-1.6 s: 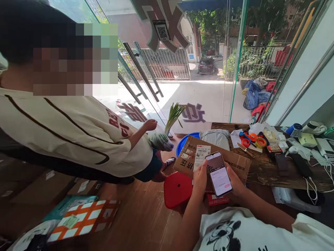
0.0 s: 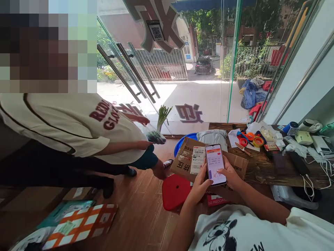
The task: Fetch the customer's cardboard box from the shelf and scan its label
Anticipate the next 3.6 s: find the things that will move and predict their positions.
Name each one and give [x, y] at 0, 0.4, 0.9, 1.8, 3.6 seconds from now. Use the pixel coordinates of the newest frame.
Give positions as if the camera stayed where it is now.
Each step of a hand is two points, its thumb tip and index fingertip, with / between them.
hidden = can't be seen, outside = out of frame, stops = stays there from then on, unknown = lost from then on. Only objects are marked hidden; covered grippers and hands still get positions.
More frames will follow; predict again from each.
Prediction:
smartphone: [216, 165] [216, 165] [214, 169] [215, 172] [259, 174]
brown cardboard box with white shipping label: [209, 165] [209, 165] [209, 165] [209, 165] [211, 171]
left hand: [211, 182]/[211, 161] [210, 180]/[211, 162] [212, 162]/[207, 157] [205, 158]/[209, 162] [203, 173]/[200, 163]
right hand: [215, 171]/[216, 153] [218, 178]/[215, 154] [216, 170]/[215, 157] [223, 164]/[214, 160] [240, 170]/[240, 158]

